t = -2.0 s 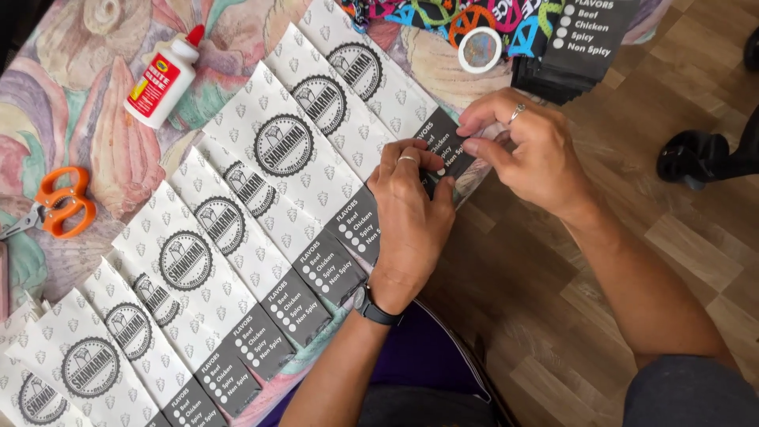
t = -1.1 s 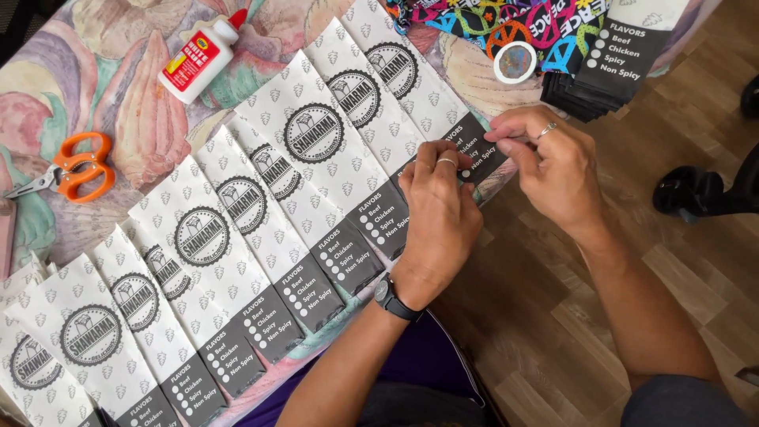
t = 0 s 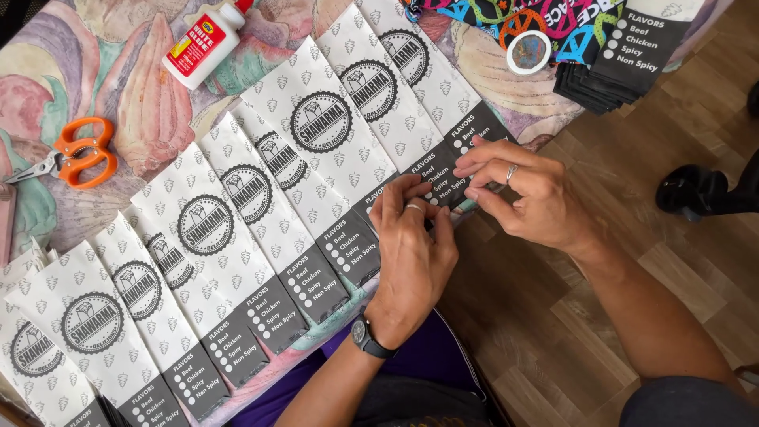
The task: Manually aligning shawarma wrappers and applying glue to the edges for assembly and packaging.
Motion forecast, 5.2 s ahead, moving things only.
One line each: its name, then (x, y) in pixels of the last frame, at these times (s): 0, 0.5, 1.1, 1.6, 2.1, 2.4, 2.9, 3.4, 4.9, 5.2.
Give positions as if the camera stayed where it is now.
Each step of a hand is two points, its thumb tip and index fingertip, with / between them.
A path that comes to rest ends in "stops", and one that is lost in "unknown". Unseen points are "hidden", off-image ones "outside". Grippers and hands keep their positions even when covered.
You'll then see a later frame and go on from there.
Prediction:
left hand: (443, 214)/(439, 223) (436, 215)/(429, 210) (431, 231)/(427, 216) (404, 254)/(399, 252) (399, 242)/(393, 253) (401, 243)/(390, 247) (407, 238)/(394, 237) (346, 296)/(337, 281) (353, 279)/(344, 279) (369, 259)/(348, 263)
right hand: (460, 190)/(469, 192) (455, 182)/(462, 173) (456, 176)/(446, 177) (427, 234)/(422, 229) (416, 226)/(423, 226) (400, 225)/(403, 209) (404, 220)/(400, 210) (384, 270)/(367, 255) (366, 244)/(368, 245) (363, 248)/(362, 245)

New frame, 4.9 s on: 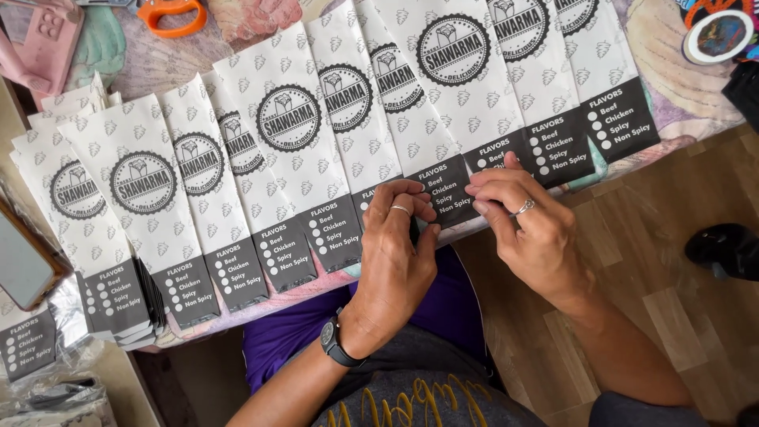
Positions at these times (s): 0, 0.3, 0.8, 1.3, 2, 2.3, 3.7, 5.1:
printed shawarma wrapper: (362, 138) (362, 138) (355, 139) (358, 144) (358, 142) (354, 142) (342, 150) (342, 150)
printed shawarma wrapper: (302, 155) (302, 155) (302, 155) (302, 155) (302, 155) (302, 155) (300, 167) (275, 177)
left hand: (433, 229)/(430, 226) (456, 215)/(437, 211) (406, 252)/(406, 241) (379, 264)/(379, 260) (378, 249)/(366, 249) (393, 242)/(374, 242) (334, 267)/(326, 276) (278, 302)/(271, 294)
right hand: (473, 197)/(474, 199) (467, 200)/(468, 197) (448, 217)/(438, 210) (413, 246)/(409, 243) (401, 229)/(400, 225) (396, 233)/(394, 224) (349, 259)/(359, 261) (303, 288)/(289, 281)

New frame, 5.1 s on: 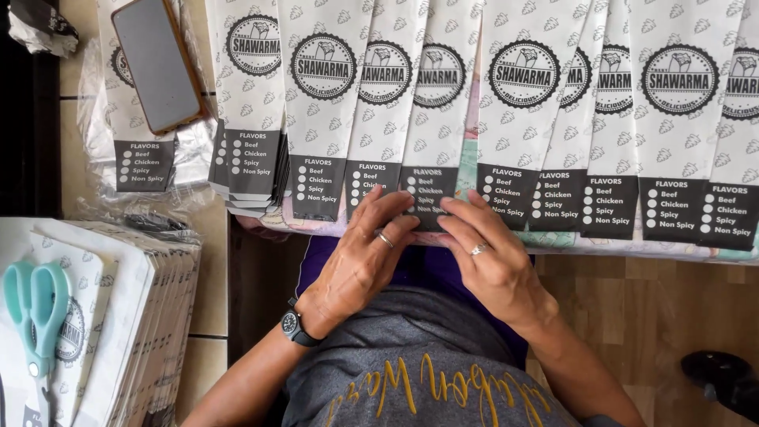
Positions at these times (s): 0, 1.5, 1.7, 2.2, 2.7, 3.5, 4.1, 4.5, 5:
printed shawarma wrapper: (435, 116) (433, 122) (433, 122) (466, 124) (466, 124) (466, 124) (466, 124) hidden hidden
printed shawarma wrapper: (381, 114) (381, 114) (381, 114) (418, 114) (419, 120) (421, 118) (420, 118) (473, 112) (474, 106)
printed shawarma wrapper: (320, 109) (320, 109) (320, 109) (320, 109) (320, 109) (320, 109) (320, 109) (391, 109) (389, 115)
left hand: (415, 232)/(416, 221) (413, 218)/(412, 208) (394, 229)/(392, 214) (408, 237)/(403, 211) (389, 233)/(392, 228) (381, 218)/(386, 205) (343, 215)/(359, 192) (417, 232)/(402, 187) (364, 235)/(368, 214)
right hand: (442, 230)/(437, 218) (441, 220)/(440, 207) (447, 222)/(444, 211) (442, 232)/(435, 219) (420, 236)/(419, 230) (417, 218)/(418, 207) (418, 222)/(415, 207) (457, 217)/(451, 199) (385, 235)/(384, 223)

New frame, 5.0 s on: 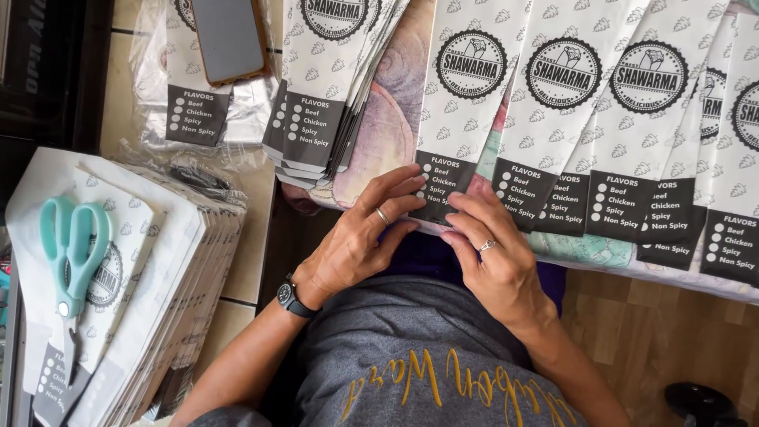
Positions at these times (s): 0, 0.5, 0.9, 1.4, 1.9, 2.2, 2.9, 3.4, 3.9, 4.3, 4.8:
printed shawarma wrapper: hidden hidden hidden hidden outside outside outside outside outside outside (735, 117)
printed shawarma wrapper: (639, 121) (639, 121) (639, 121) (639, 121) (639, 121) (639, 121) (639, 121) (639, 121) (639, 121) (639, 121) (705, 135)
printed shawarma wrapper: (461, 104) (461, 108) (459, 108) (457, 107) (459, 101) (464, 101) (460, 101) (460, 101) (460, 101) (460, 101) (561, 89)
left hand: (419, 223)/(429, 203) (415, 216)/(413, 214) (415, 209)/(403, 215) (408, 201)/(395, 202) (439, 214)/(410, 182) (398, 200)/(404, 187) (342, 203)/(349, 195) (386, 204)/(384, 204) (372, 204)/(372, 209) (381, 170)/(407, 141) (621, 168)/(578, 93)
right hand: (443, 227)/(445, 215) (448, 222)/(450, 222) (447, 213)/(454, 224) (442, 213)/(452, 216) (454, 214)/(465, 215) (479, 218)/(475, 218) (587, 261)/(590, 249) (611, 259)/(607, 260) (627, 263)/(615, 270) outside (679, 158)/(753, 125)

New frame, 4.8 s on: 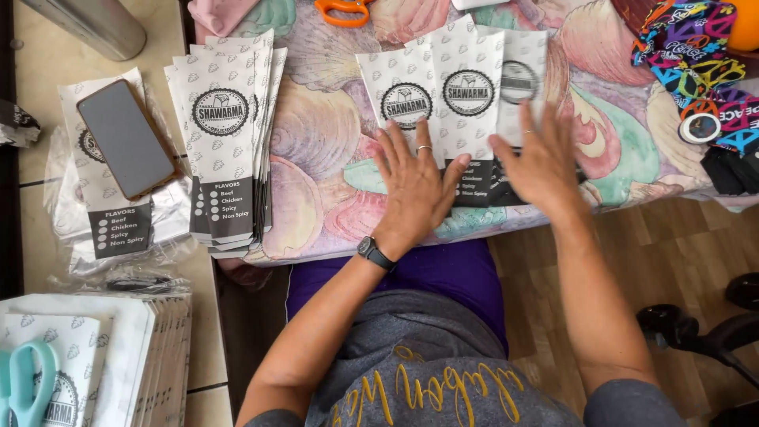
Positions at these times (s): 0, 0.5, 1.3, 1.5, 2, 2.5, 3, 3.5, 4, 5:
bunch of shawarma wrappers: hidden (449, 124) (442, 114) (431, 95) (435, 121) (448, 134) (487, 139) (496, 133) (504, 143) (462, 150)
left hand: (460, 155)/(415, 117) (460, 138)/(411, 107) (439, 142)/(412, 124) (439, 136)/(410, 120) (430, 142)/(394, 117) (471, 150)/(439, 103) (407, 150)/(379, 63) (427, 144)/(459, 99) (418, 136)/(442, 99) (415, 150)/(402, 96)
right hand: (494, 136)/(528, 102) (485, 140)/(513, 102) (450, 141)/(453, 115) (472, 127)/(485, 100) (514, 153)/(512, 100) (515, 149)/(538, 139) (544, 156)/(561, 141) (541, 151)/(551, 112) (548, 153)/(569, 132) (562, 164)/(574, 158)

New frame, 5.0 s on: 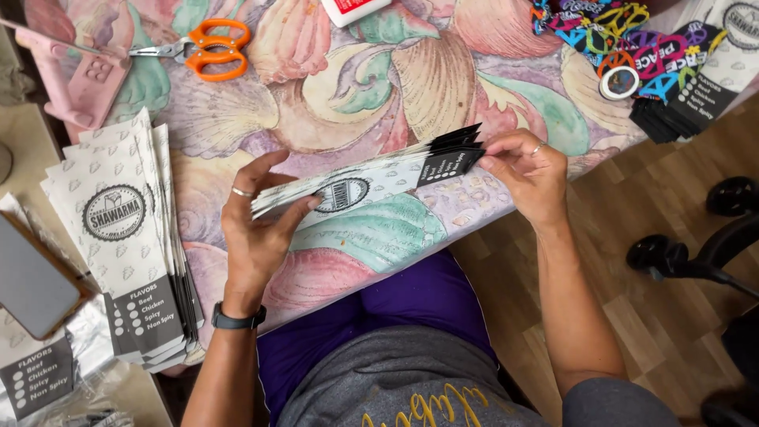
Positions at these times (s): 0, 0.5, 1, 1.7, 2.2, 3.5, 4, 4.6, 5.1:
bunch of shawarma wrappers: (370, 178) (384, 194) (385, 196) (386, 195) (384, 193) (382, 201) (380, 202) (382, 200) (383, 191)
left hand: (317, 197)/(280, 148) (332, 224)/(286, 170) (328, 227)/(278, 176) (324, 224)/(285, 184) (324, 225)/(283, 184) (327, 231)/(289, 187) stops
right hand: (482, 158)/(492, 149) (478, 182)/(495, 154) (469, 189)/(488, 155) (497, 165)/(497, 156) (466, 191)/(481, 173) (478, 171)/(483, 163) (474, 195)/(477, 174) (504, 160)/(498, 147) (482, 136)/(485, 125)

